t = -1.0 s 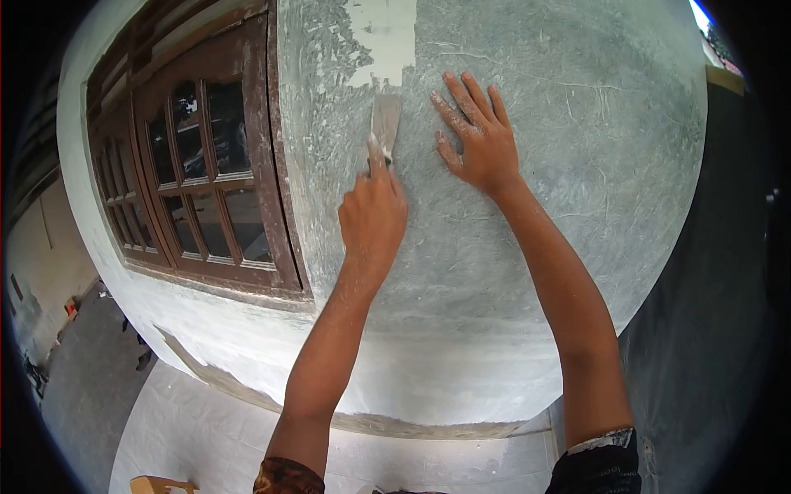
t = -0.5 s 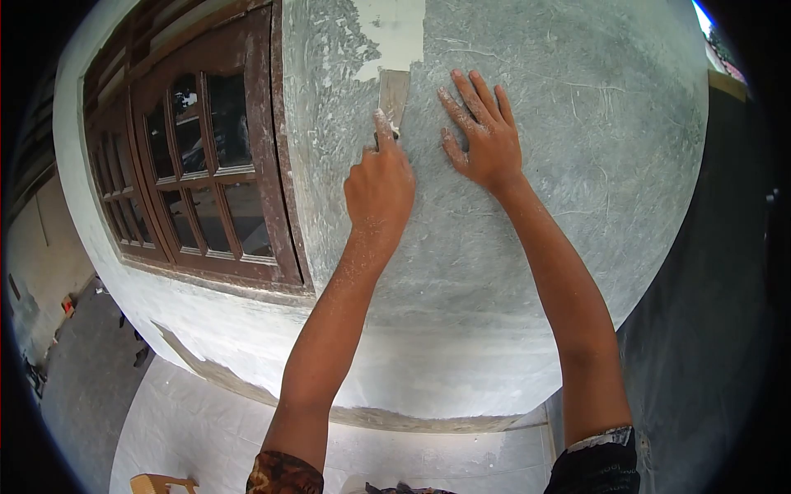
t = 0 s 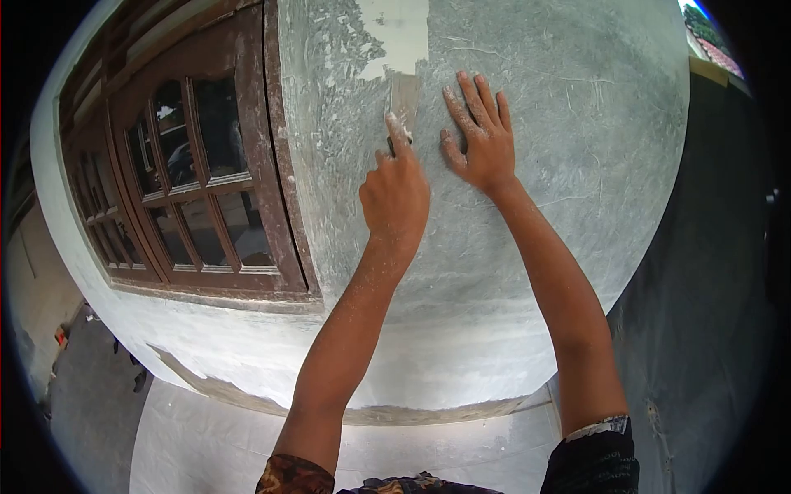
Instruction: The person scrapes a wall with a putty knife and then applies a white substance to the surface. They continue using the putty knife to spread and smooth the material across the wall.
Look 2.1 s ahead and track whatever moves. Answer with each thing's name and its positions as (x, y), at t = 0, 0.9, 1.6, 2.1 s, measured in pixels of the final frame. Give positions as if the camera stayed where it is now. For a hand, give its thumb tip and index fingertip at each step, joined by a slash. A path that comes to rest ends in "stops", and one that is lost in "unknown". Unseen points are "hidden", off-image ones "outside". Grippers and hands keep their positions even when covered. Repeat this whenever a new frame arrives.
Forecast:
metal putty knife: (403, 110) (411, 111) (417, 106) (419, 123)
left hand: (408, 159)/(382, 121) (415, 158)/(390, 120) (421, 157)/(395, 119) (424, 167)/(398, 132)

